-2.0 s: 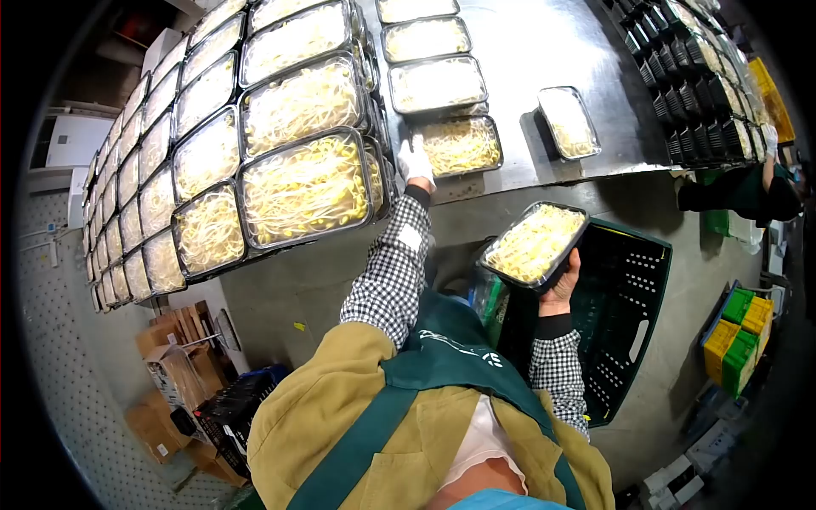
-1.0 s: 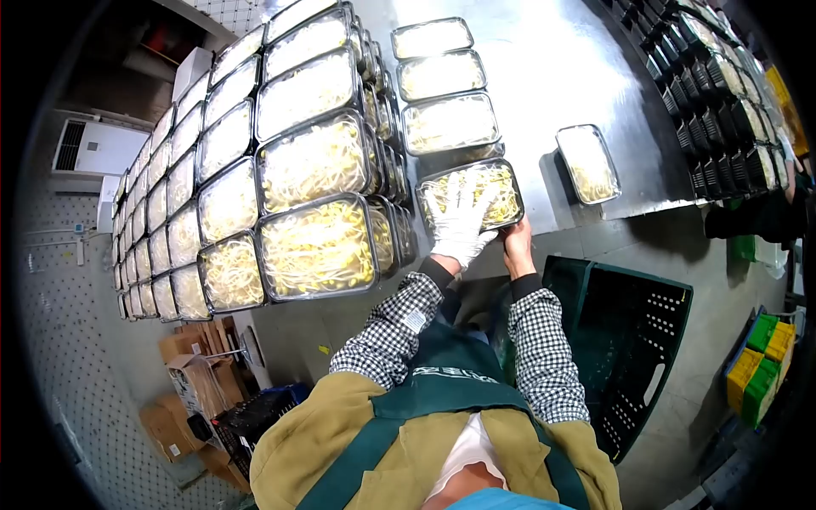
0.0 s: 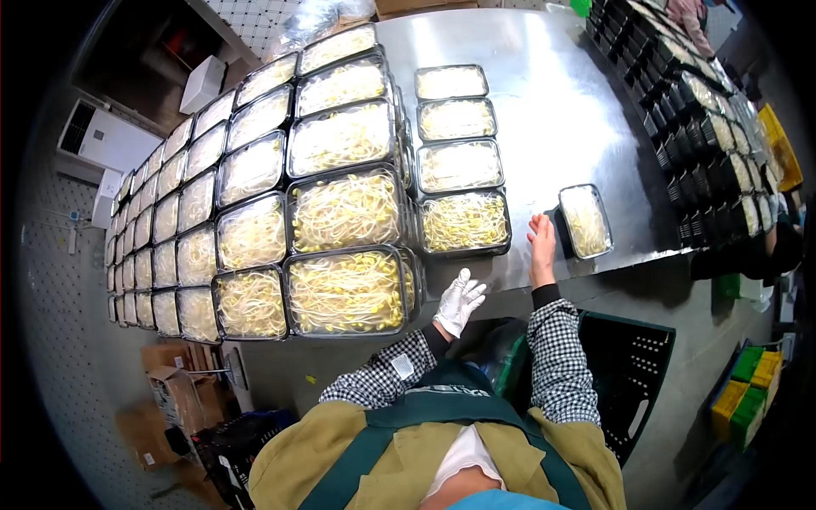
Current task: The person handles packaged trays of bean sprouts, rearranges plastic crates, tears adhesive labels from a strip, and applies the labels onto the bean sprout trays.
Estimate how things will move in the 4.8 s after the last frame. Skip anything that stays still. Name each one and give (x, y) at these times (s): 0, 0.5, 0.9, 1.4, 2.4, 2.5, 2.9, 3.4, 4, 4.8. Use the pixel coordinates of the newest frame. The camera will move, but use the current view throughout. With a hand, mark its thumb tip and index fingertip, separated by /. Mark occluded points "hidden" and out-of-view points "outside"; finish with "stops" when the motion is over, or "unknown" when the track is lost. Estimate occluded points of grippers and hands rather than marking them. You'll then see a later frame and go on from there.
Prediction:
left hand: (463, 270)/(471, 273) (457, 249)/(464, 247) (457, 244)/(464, 241) (510, 295)/(503, 276) (160, 360)/(144, 363) (161, 355)/(144, 351) (158, 347)/(151, 334) (197, 330)/(195, 315) (321, 318)/(329, 297) (537, 318)/(546, 287)
right hand: (545, 217)/(538, 214) (520, 117)/(522, 119) (477, 81)/(463, 88) (505, 120)/(502, 117) (507, 266)/(506, 266) (505, 268)/(504, 267) (504, 279)/(507, 273) (506, 318)/(517, 308) (525, 361)/(530, 352) (561, 428)/(566, 432)

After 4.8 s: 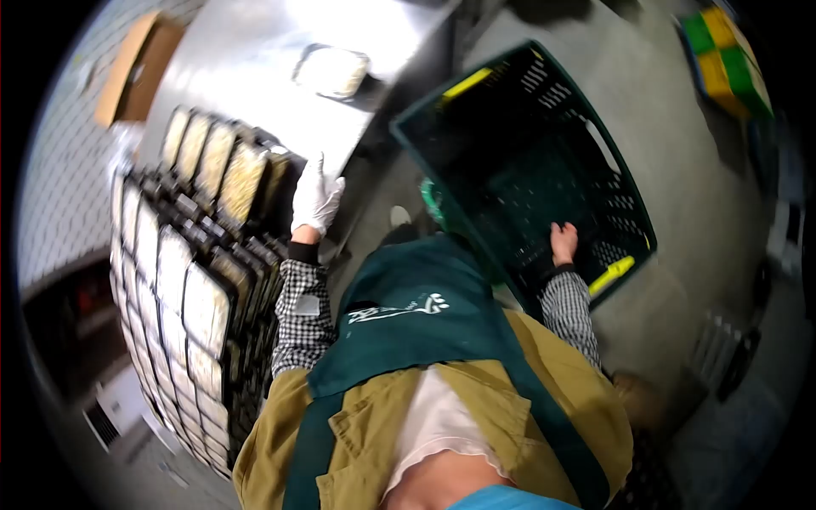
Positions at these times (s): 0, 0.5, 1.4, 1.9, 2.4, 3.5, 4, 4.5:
black tray of bean sprouts with clear lid: hidden (463, 130) (462, 156) (393, 152) (355, 179) (326, 256) (288, 208) (274, 207)
black tray of bean sprouts with clear lid: hidden (503, 105) (503, 105) (503, 114) (510, 145) (303, 195) hidden hidden
left hand: (341, 180)/(321, 153) (449, 211)/(460, 184) (432, 159)/(439, 151) (369, 175)/(365, 163) (334, 198)/(340, 185) (315, 269)/(323, 251) (269, 242)/(282, 226) (307, 233)/(291, 225)
right hand: (552, 223)/(564, 221) (446, 135)/(487, 141) (509, 124)/(505, 122) (494, 110)/(522, 117) (550, 149)/(520, 134) (318, 158)/(328, 167) (303, 168)/(309, 152) (301, 179)/(310, 159)

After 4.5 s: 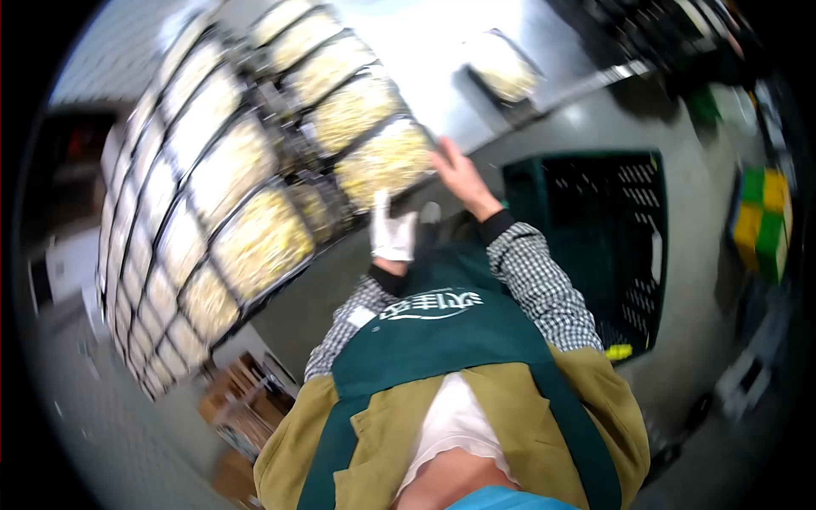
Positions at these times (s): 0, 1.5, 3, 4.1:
black tray of bean sprouts: hidden (589, 290) (462, 241) (451, 129)
clear plastic tray lid: hidden (589, 290) (462, 241) (451, 129)
black tray of bean sprouts with clear lid: hidden hidden (567, 200) (351, 95)
black tray of bean sprouts with clear lid: (501, 66) (501, 66) (501, 66) (486, 52)
left hand: (405, 209)/(388, 190) (608, 291)/(607, 275) (447, 272)/(445, 230) (430, 145)/(411, 118)
right hand: (439, 155)/(448, 139) (616, 284)/(624, 283) (610, 209)/(581, 192) (487, 48)/(493, 37)

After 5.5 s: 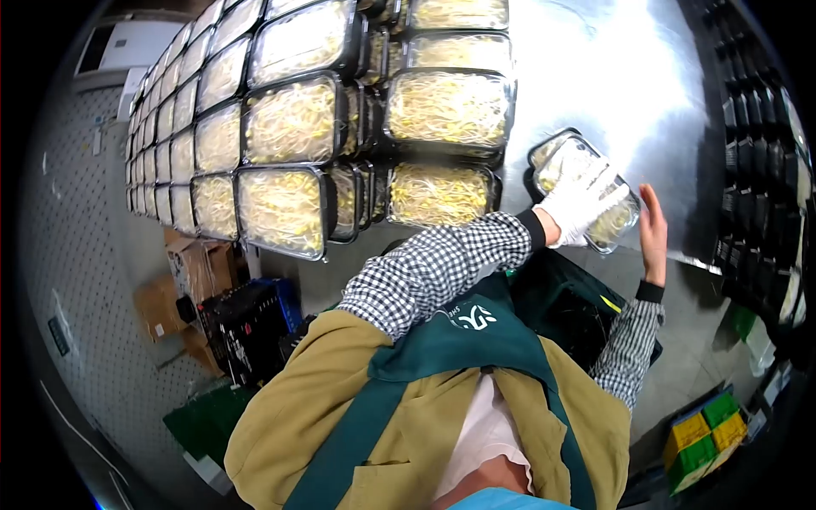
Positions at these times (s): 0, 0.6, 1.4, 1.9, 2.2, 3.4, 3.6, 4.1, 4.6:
clear plastic tray lid: (587, 193) (583, 185) (589, 187) (588, 189) (587, 192) (528, 271) stops
left hand: (595, 238)/(623, 191) (580, 248)/(622, 186) (584, 243)/(624, 189) (591, 240)/(619, 193) (593, 229)/(620, 194) (552, 198)/(550, 203) (552, 198)/(549, 192) (549, 197)/(554, 183) (547, 199)/(551, 182)
right hand: (634, 208)/(640, 185) (581, 224)/(623, 191) (580, 222)/(626, 196) (579, 225)/(627, 195) (583, 222)/(628, 199) (594, 203)/(611, 175) (599, 199)/(609, 176) (605, 205)/(611, 170) (607, 207)/(606, 172)

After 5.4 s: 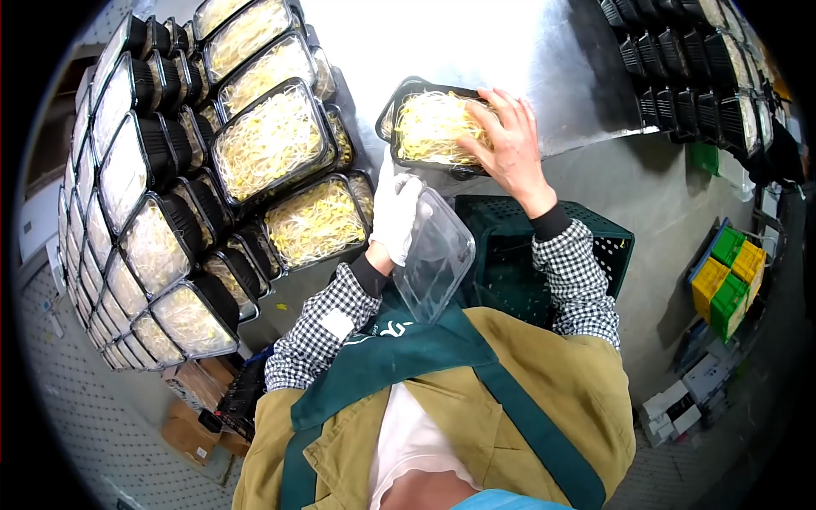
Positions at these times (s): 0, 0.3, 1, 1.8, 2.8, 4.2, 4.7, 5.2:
clear plastic tray lid: (433, 255) (421, 259) (446, 259) (432, 248) (422, 234) (396, 260) (450, 208) (454, 134)
left hand: (413, 187)/(395, 152) (393, 184)/(398, 168) (472, 185)/(475, 178) (487, 194)/(478, 179) (481, 183)/(467, 158) (491, 235)/(491, 223) (416, 202)/(386, 139) (401, 102)/(393, 88)
right hand: (467, 144)/(478, 102) (523, 160)/(542, 121) (555, 154)/(556, 144) (511, 149)/(519, 145) (507, 140)/(513, 141) (503, 252)/(498, 230) (535, 190)/(525, 164) (509, 106)/(513, 95)

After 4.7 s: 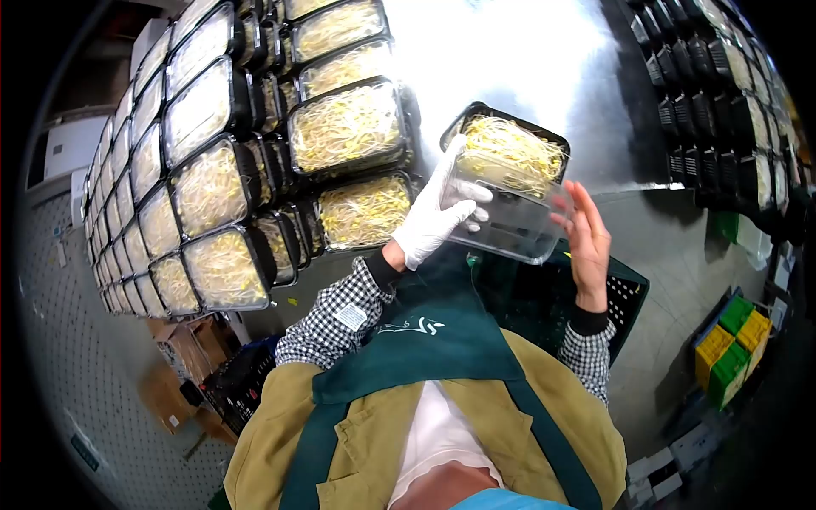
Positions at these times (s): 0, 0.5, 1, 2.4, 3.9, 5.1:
clear plastic tray lid: (504, 214) (511, 158) (508, 269) (504, 185) (511, 165) (509, 161)
left hand: (478, 202)/(459, 146) (472, 120)/(466, 107) (489, 218)/(500, 210) (476, 156)/(484, 150) (478, 132)/(478, 121) (464, 173)/(464, 169)
right hand: (574, 214)/(568, 190) (560, 142)/(565, 133) (527, 184)/(544, 139) (578, 165)/(577, 152) (562, 143)/(561, 140) (550, 197)/(551, 199)

